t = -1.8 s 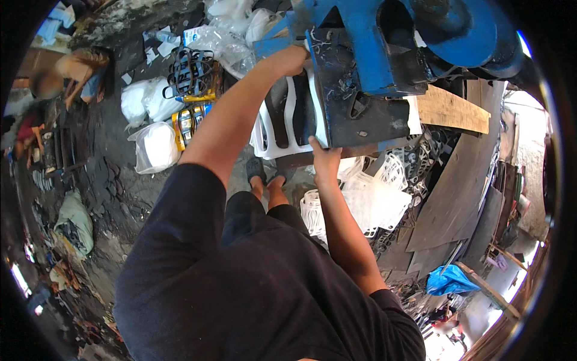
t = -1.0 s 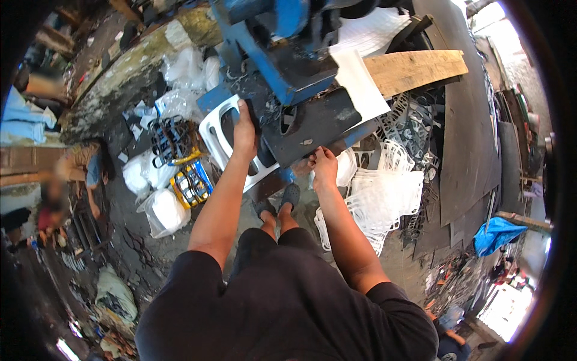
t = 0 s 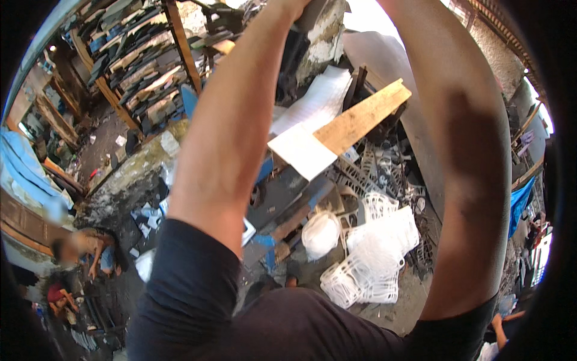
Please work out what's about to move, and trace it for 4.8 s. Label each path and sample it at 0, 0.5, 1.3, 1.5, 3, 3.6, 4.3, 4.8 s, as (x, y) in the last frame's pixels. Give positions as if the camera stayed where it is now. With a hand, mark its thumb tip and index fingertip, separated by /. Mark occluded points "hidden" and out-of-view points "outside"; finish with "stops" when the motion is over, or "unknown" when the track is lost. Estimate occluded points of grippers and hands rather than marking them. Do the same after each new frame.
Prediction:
white foam sheet with cutouts: (302, 153) (302, 153) (302, 153) (302, 153) (251, 235) (234, 234) (251, 238) (251, 238)
blue sole-shaped cutting die: hidden hidden hidden hidden (241, 232) (240, 228) (284, 244) (303, 259)
long dark metal press lever: (311, 14) (321, 167) hidden hidden hidden hidden hidden hidden
white foam sole cutout: hidden hidden hidden hidden (240, 232) (237, 229) (285, 237) (317, 253)
left hand: outside (338, 192)/(335, 187) unknown
right hand: outside (328, 204)/(343, 196) (396, 116)/(400, 102) (332, 94)/(338, 80) (269, 236)/(271, 235) (236, 207)/(239, 193) (293, 240)/(294, 229) (324, 249)/(321, 248)

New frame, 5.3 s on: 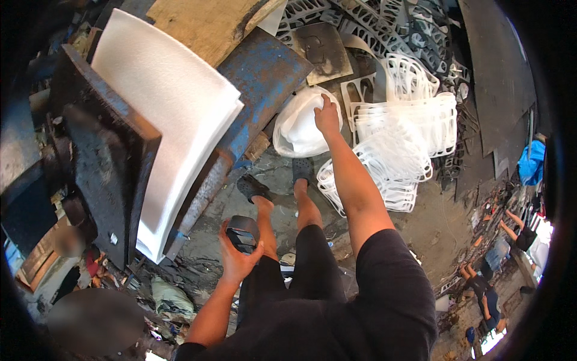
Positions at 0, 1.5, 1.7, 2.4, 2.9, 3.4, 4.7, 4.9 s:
white foam sheet with cutouts: (180, 126) (182, 158) (169, 167) (159, 181) (155, 182) (164, 167) (164, 183) (149, 195)
black rectangular press plate: (104, 153) (104, 153) (104, 153) (104, 153) (104, 153) (104, 153) (104, 153) (117, 170)
blue sole-shaped cutting die: (243, 233) (223, 344) (147, 352) (112, 213) (110, 213) (135, 227) (135, 227) hidden
left hand: (262, 243)/(227, 220) (161, 170)/(161, 164) (140, 191)/(146, 180) (136, 205)/(138, 188) (137, 207)/(138, 188) (139, 183)/(140, 165) (108, 166)/(127, 157) (85, 172)/(115, 157)
right hand: (316, 109)/(326, 95) outside/(238, 335) outside/(154, 346) (142, 237)/(122, 215) (141, 237)/(124, 219) (196, 179)/(200, 175) (197, 200)/(203, 194) (193, 191)/(198, 186)

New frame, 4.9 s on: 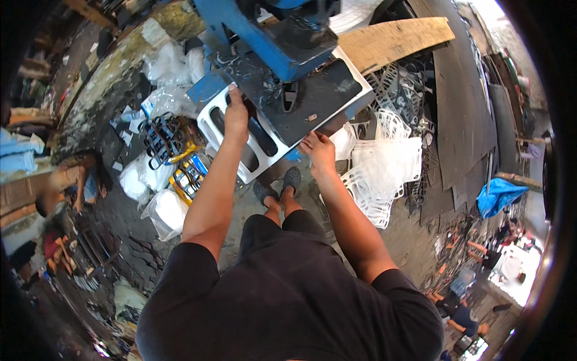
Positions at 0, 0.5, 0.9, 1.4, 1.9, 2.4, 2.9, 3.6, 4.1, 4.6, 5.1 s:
white foam sheet with cutouts: (252, 135) (241, 137) (237, 133) (404, 49) (404, 49) (404, 49) (404, 49) (239, 124) (267, 138) (264, 136) (247, 142)
black rectangular press plate: (293, 95) (295, 96) (297, 99) (395, 120) (395, 120) (395, 120) (395, 120) (293, 95) (296, 88) stops
blue sole-shaped cutting die: hidden hidden hidden hidden hidden hidden hidden hidden (280, 141) (231, 145) (261, 137)
left hand: (233, 87)/(250, 95) (224, 72)/(251, 71) (220, 77)/(221, 81) unknown
right hand: (311, 132)/(307, 134) (315, 118)/(311, 114) (323, 117)/(321, 114) unknown

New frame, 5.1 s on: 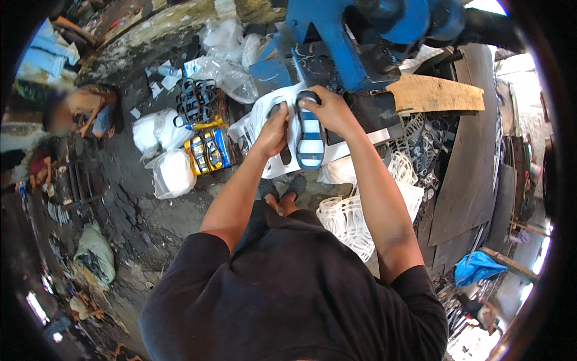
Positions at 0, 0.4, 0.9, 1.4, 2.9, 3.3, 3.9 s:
white foam sheet with cutouts: (290, 131) (284, 130) (291, 134) (293, 135) (308, 124) (295, 126) (295, 126)
blue sole-shaped cutting die: (309, 129) (312, 131) (315, 131) (318, 132) (330, 123) (327, 141) (329, 173)
white foam sole cutout: (310, 134) (319, 134) (323, 136) (329, 136) (344, 127) (340, 146) (333, 172)
left hand: (291, 106)/(302, 109) (302, 106)/(310, 108) (307, 112)/(309, 112) (311, 112)/(311, 112) (294, 112)/(288, 108) (337, 164)/(315, 114) (332, 188)/(334, 150)
right hand: (304, 103)/(310, 94) (314, 108)/(316, 99) (316, 104)/(317, 96) (319, 102)/(320, 96) (340, 98)/(336, 86) (327, 134)/(327, 117) (332, 170)/(341, 155)

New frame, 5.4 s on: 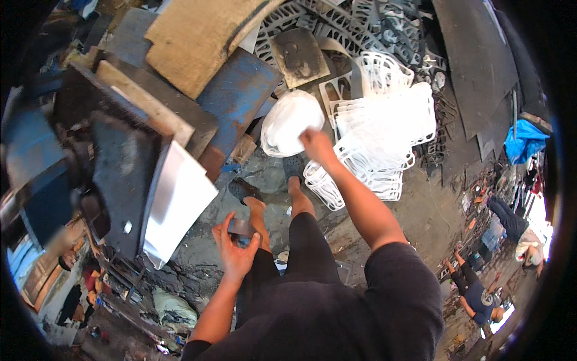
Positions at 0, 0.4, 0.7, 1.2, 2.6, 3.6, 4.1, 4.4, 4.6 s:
white foam sheet with cutouts: (176, 199) (176, 199) (181, 173) (180, 147) (164, 178) (164, 174) (159, 183) (159, 181) (159, 187)
blue sole-shaped cutting die: (241, 232) (261, 239) (283, 268) (262, 266) (119, 201) hidden hidden hidden hidden
left hand: (254, 237)/(227, 213) (249, 268)/(217, 240) (135, 210)/(134, 197) (144, 164)/(143, 156) (140, 197)/(145, 189) (140, 181)/(143, 170) (107, 153)/(109, 141) (115, 161)/(107, 141) (118, 157)/(112, 139)
right hand: (299, 142)/(304, 141) (272, 229)/(263, 213) (278, 277)/(283, 247) (266, 276)/(260, 260) (144, 224)/(126, 204) (196, 176)/(197, 174) (187, 200)/(184, 190) (197, 202)/(196, 192) (195, 199)/(192, 183)

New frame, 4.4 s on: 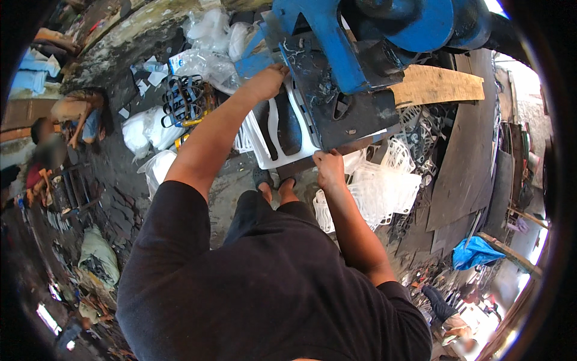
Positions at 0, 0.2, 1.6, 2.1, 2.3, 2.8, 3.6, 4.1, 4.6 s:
white foam sheet with cutouts: (290, 125) (290, 128) (289, 126) (290, 129) (290, 130) (289, 125) (279, 121) (301, 140) (301, 140)
black rectangular press plate: (344, 104) (344, 104) (344, 104) (344, 104) (344, 104) (344, 104) (335, 104) (372, 124) (372, 124)
left hand: (279, 85)/(287, 69) (283, 85)/(288, 72) (286, 80)/(288, 69) (286, 75)/(287, 71) (286, 74)/(285, 71) (283, 87)/(284, 84) (286, 64)/(300, 72) (480, 50)/(467, 2) (543, 164)/(542, 157)
right hand: (314, 155)/(317, 149) (322, 152)/(325, 142) (321, 150)/(330, 144) (322, 149)/(331, 141) (323, 149)/(330, 141) (338, 144)/(337, 143) (347, 131)/(343, 126) (457, 98)/(466, 95) (539, 127)/(541, 129)

